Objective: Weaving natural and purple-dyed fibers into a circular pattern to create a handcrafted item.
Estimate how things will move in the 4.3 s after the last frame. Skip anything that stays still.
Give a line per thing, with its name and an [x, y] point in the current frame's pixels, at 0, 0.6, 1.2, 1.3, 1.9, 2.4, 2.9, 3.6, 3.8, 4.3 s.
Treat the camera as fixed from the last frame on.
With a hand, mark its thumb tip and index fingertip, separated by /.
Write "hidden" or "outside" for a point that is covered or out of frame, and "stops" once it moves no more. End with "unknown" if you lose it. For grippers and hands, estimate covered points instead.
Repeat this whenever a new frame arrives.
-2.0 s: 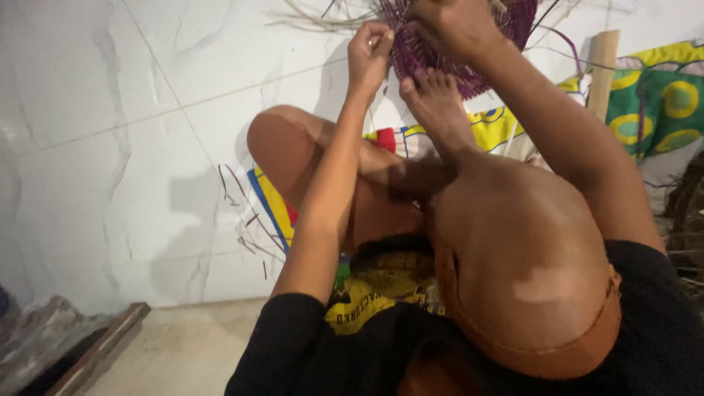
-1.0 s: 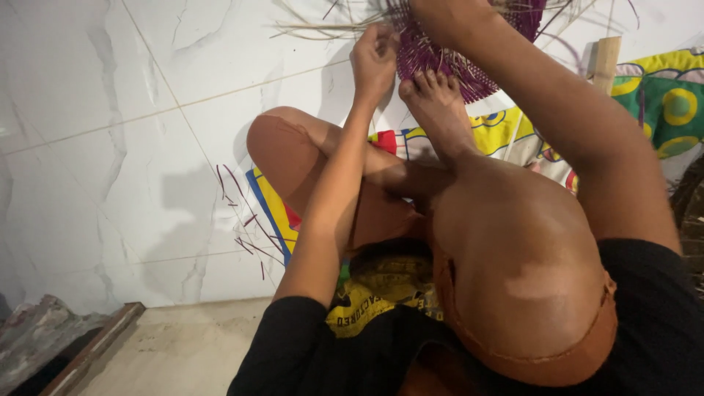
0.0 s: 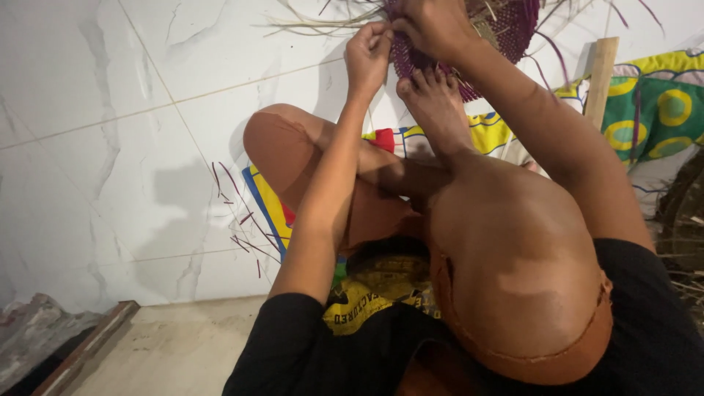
left hand: [389, 38]/[391, 30] [393, 36]/[394, 26] [393, 35]/[393, 22] [394, 34]/[394, 25] [397, 36]/[397, 27] [398, 34]/[400, 30] [401, 34]/[393, 22] [393, 38]/[397, 30] [381, 49]/[389, 45] [391, 41]/[391, 35]
right hand: [399, 26]/[406, 18] [399, 18]/[408, 9] [399, 18]/[401, 11] [397, 13]/[399, 6] [404, 29]/[403, 23] [413, 33]/[411, 28] [409, 26]/[403, 17] [393, 75]/[367, 65] [366, 89]/[362, 86] [396, 28]/[399, 23]

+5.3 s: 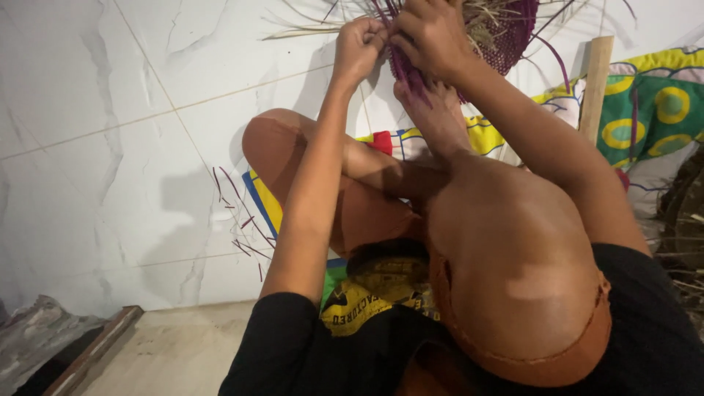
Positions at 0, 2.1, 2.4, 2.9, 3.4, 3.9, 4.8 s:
left hand: [382, 36]/[387, 33] [388, 27]/[387, 28] [385, 29]/[387, 30] [389, 29]/[390, 28] [386, 27]/[387, 27] [387, 29]/[389, 24] [386, 28]/[388, 19]
right hand: [395, 37]/[398, 25] outside [389, 9]/[406, 8] [404, 19]/[410, 18] [410, 31]/[404, 17] [399, 19]/[403, 13] [399, 9]/[402, 7]

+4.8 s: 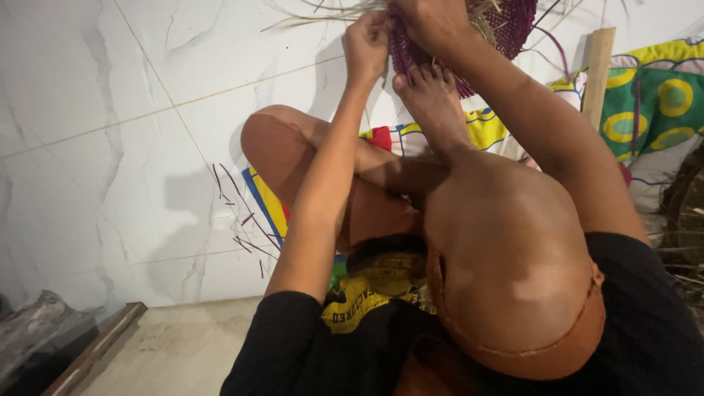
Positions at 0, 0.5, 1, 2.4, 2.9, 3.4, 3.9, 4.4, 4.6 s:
right hand: [399, 9]/[402, 7] [405, 21]/[404, 15] [396, 4]/[408, 1] [404, 29]/[403, 23] [397, 22]/[395, 8] [416, 30]/[402, 25] [402, 10]/[405, 9] [404, 41]/[410, 32] [411, 43]/[408, 39]

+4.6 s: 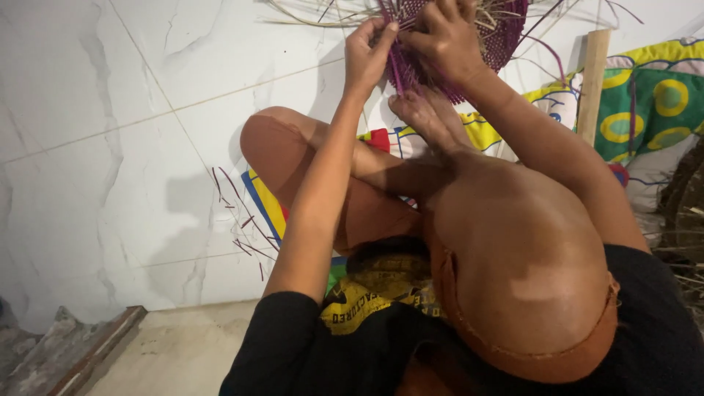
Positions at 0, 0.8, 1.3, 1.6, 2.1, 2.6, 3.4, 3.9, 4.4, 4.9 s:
left hand: [394, 30]/[395, 26] [385, 36]/[391, 29] [398, 29]/[394, 30] [390, 37]/[383, 36] [380, 37]/[385, 33] [389, 26]/[385, 32] [382, 15]/[374, 30] [392, 21]/[389, 24] [386, 24]/[388, 19] [385, 28]/[387, 23]
right hand: [408, 43]/[405, 39] [373, 69]/[358, 71] [362, 87]/[359, 84] [363, 88]/[356, 82] [389, 23]/[386, 14] [394, 33]/[394, 25] [389, 42]/[382, 30] [406, 11]/[405, 5] [394, 9]/outside [392, 11]/[402, 11]

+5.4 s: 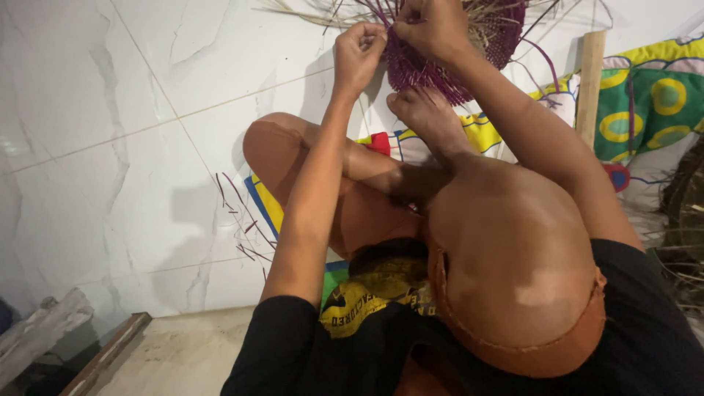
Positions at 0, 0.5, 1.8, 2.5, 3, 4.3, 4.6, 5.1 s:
purple and natural fiber circular weaving: [455, 36] [454, 39] [455, 33] [453, 19] [454, 11] stops
left hand: [385, 40]/[388, 37] [384, 36]/[385, 28] [384, 29]/[387, 25] [386, 22]/[388, 21] [393, 20]/[393, 17] [394, 18]/[398, 13] stops
right hand: [403, 30]/[405, 25] [401, 21]/[403, 17] [403, 21]/[415, 13] [400, 26]/[395, 11] [399, 15]/[398, 10] [399, 25]/[392, 24] [395, 25]/[396, 21] [398, 2]/outside

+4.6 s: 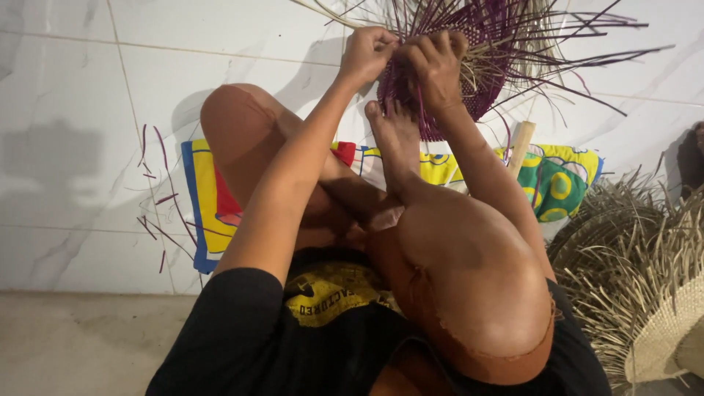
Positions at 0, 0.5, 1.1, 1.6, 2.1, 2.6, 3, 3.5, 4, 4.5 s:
left hand: [395, 50]/[397, 47] [395, 50]/[400, 45] [396, 51]/[401, 44] [403, 52]/[409, 46] [399, 51]/[405, 47] [395, 44]/[394, 44] [396, 45]/[395, 38] [386, 60]/[380, 47] [389, 58]/[391, 57] [401, 55]/[400, 59]
right hand: [399, 55]/[401, 52] [404, 38]/[412, 36] [408, 44]/[408, 43] [411, 43]/[418, 38] [414, 36]/[415, 40] [410, 37]/[419, 38] [411, 48]/[407, 39] [396, 57]/[388, 43] [382, 75]/[376, 68] [386, 71]/[393, 54]

